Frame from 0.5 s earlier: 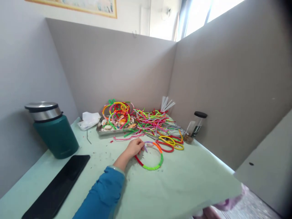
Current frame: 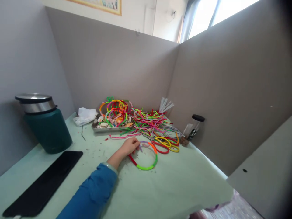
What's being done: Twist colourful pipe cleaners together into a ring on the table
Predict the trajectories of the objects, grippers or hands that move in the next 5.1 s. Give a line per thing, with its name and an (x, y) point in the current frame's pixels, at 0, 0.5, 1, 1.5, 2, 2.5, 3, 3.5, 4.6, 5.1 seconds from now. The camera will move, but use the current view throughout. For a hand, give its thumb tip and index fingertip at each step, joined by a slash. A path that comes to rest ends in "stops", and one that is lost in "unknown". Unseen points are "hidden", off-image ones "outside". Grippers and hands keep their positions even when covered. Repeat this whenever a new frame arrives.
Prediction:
light pink pipe cleaner: hidden hidden hidden (156, 127) (154, 128) (138, 137) (134, 138) (135, 139) (138, 141) (137, 140)

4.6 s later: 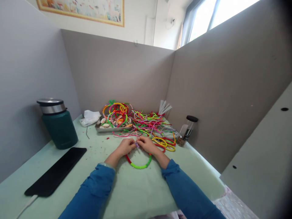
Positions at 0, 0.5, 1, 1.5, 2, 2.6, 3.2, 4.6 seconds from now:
left hand: (136, 145)/(135, 148) (138, 142)/(134, 147) (135, 139)/(133, 146) (134, 141)/(136, 141) (135, 142)/(136, 141) (135, 141)/(136, 143) (136, 140)/(136, 141) (135, 145)/(135, 145)

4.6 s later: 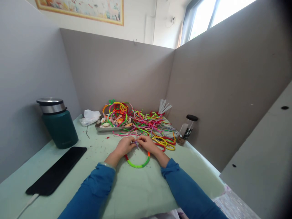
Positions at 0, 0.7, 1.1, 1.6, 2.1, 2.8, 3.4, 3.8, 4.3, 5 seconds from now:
left hand: (135, 144)/(135, 144) (136, 142)/(134, 146) (134, 138)/(134, 146) (134, 138)/(136, 138) (136, 139)/(138, 138) (135, 140)/(137, 138) (136, 140)/(136, 142) stops

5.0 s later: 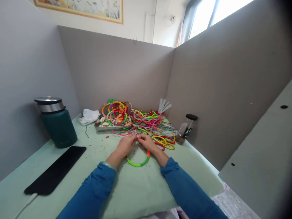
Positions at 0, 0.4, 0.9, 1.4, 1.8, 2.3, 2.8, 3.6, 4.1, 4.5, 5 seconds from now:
left hand: (135, 141)/(137, 140) (136, 139)/(137, 140) (135, 140)/(135, 141) (135, 140)/(134, 142) (135, 141)/(135, 144) (135, 142)/(134, 146) (135, 142)/(133, 147) (134, 144)/(136, 144) (135, 144)/(136, 144) (136, 142)/(134, 147) (137, 140)/(132, 146)

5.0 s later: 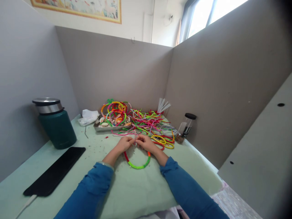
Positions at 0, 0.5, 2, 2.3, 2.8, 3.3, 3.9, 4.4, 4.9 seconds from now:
multicoloured pipe cleaner ring: (137, 155) (137, 154) (137, 151) (137, 152) (136, 151) (138, 148) (136, 155) stops
light pink pipe cleaner: (135, 136) (135, 136) (135, 136) (135, 136) (132, 139) (134, 137) (129, 128) (138, 125) (140, 122)
left hand: (136, 140)/(132, 145) (136, 139)/(132, 144) (133, 140)/(134, 142) (134, 141)/(134, 143) (129, 132)/(129, 136) (129, 141)/(127, 141) (129, 132)/(127, 129) (132, 136)/(132, 125) (133, 136)/(133, 128)
right hand: (136, 141)/(137, 143) (136, 141)/(137, 142) (137, 139)/(137, 141) (136, 140)/(137, 142) (138, 137)/(138, 140) (141, 135)/(141, 137) (137, 139)/(137, 141) (132, 145)/(132, 146) (136, 139)/(135, 143)

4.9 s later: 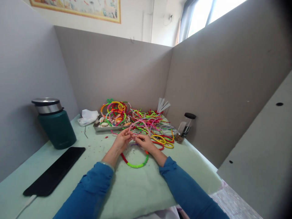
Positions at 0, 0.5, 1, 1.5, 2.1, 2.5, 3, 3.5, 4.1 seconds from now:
light pink pipe cleaner: (139, 122) (133, 135) (132, 134) (135, 133) (135, 133) (135, 134) (133, 131) (132, 122) (132, 122)
red-handled scissors: (155, 142) (155, 142) (155, 142) (155, 142) (155, 142) (155, 142) (155, 142) (150, 143) (149, 140)
left hand: (132, 136)/(132, 128) (122, 130)/(123, 128) (115, 127)/(117, 129) (115, 128)/(121, 126) (116, 126)/(120, 125) (121, 127)/(123, 127) (121, 129)/(121, 131) (123, 131)/(123, 131) (123, 132)/(123, 131)
right hand: (136, 139)/(135, 142) (145, 132)/(144, 135) (150, 129)/(148, 131) (154, 128)/(153, 130) (153, 127)/(151, 129) (147, 129)/(146, 130) (150, 130)/(150, 130) (152, 142)/(151, 136) (148, 139)/(145, 135)

